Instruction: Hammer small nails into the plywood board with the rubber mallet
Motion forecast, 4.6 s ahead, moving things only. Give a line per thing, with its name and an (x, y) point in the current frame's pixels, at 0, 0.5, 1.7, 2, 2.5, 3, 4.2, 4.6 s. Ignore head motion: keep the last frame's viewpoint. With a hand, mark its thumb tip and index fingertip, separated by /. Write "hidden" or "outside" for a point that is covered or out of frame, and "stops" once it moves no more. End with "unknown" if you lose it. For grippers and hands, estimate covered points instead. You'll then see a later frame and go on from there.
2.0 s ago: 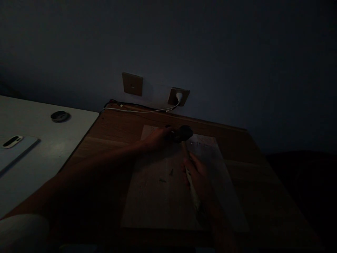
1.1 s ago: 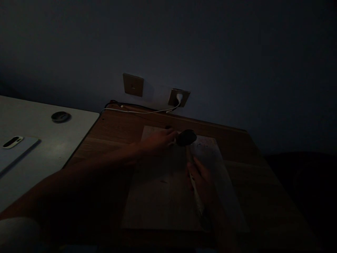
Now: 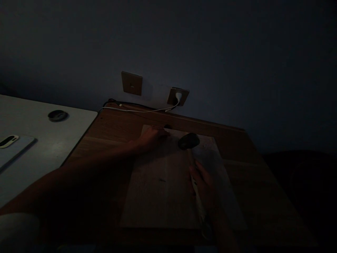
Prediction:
black rubber mallet with pale handle: (194, 177) (189, 175) (190, 173) (189, 175) (189, 175) (186, 173) (201, 189) (193, 184)
small metal nail: (162, 180) (162, 180) hidden hidden (159, 136) stops
left hand: (164, 138)/(169, 138) (164, 138)/(168, 139) (166, 176)/(171, 165) (162, 175)/(161, 175) (155, 138)/(156, 140) (157, 138)/(161, 139) (159, 140)/(164, 130) (145, 147)/(152, 139)
right hand: (187, 165)/(187, 172) (182, 163)/(183, 170) (181, 162)/(181, 166) (183, 165)/(182, 169) (183, 164)/(182, 168) (179, 161)/(178, 166) (201, 174)/(196, 174) (196, 186)/(192, 184)

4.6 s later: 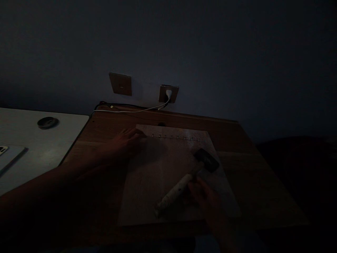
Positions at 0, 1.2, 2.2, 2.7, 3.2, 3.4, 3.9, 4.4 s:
black rubber mallet with pale handle: (189, 179) (252, 181) (182, 176) stops
plywood board: (175, 173) (234, 176) (174, 170) stops
bunch of small metal nails: (180, 138) (223, 142) (179, 138) (179, 138) (179, 138) (179, 138) hidden hidden
left hand: (139, 147)/(146, 138) (200, 185)/(209, 178) (150, 135)/(155, 133) (157, 126)/(157, 127) (155, 134)/(157, 136) (159, 133)/(158, 135) (164, 128)/(161, 131) (164, 134)/(164, 134)

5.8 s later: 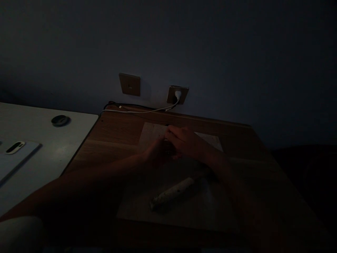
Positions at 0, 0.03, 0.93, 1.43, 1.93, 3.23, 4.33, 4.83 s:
black rubber mallet with pale handle: (191, 181) (191, 181) (191, 181) (191, 181) (191, 181) (146, 174) (195, 190) (230, 200)
plywood board: (182, 174) (182, 174) (182, 174) (182, 174) (182, 174) (144, 171) (186, 180) (181, 179)
bunch of small metal nails: (170, 146) (170, 146) (184, 162) (190, 163) stops
right hand: (164, 135)/(167, 143) (164, 135)/(166, 143) (213, 154)/(209, 144) (241, 183)/(239, 177) (231, 184)/(229, 180) (194, 178)/(194, 172) (197, 181)/(193, 183) (220, 188)/(219, 180)

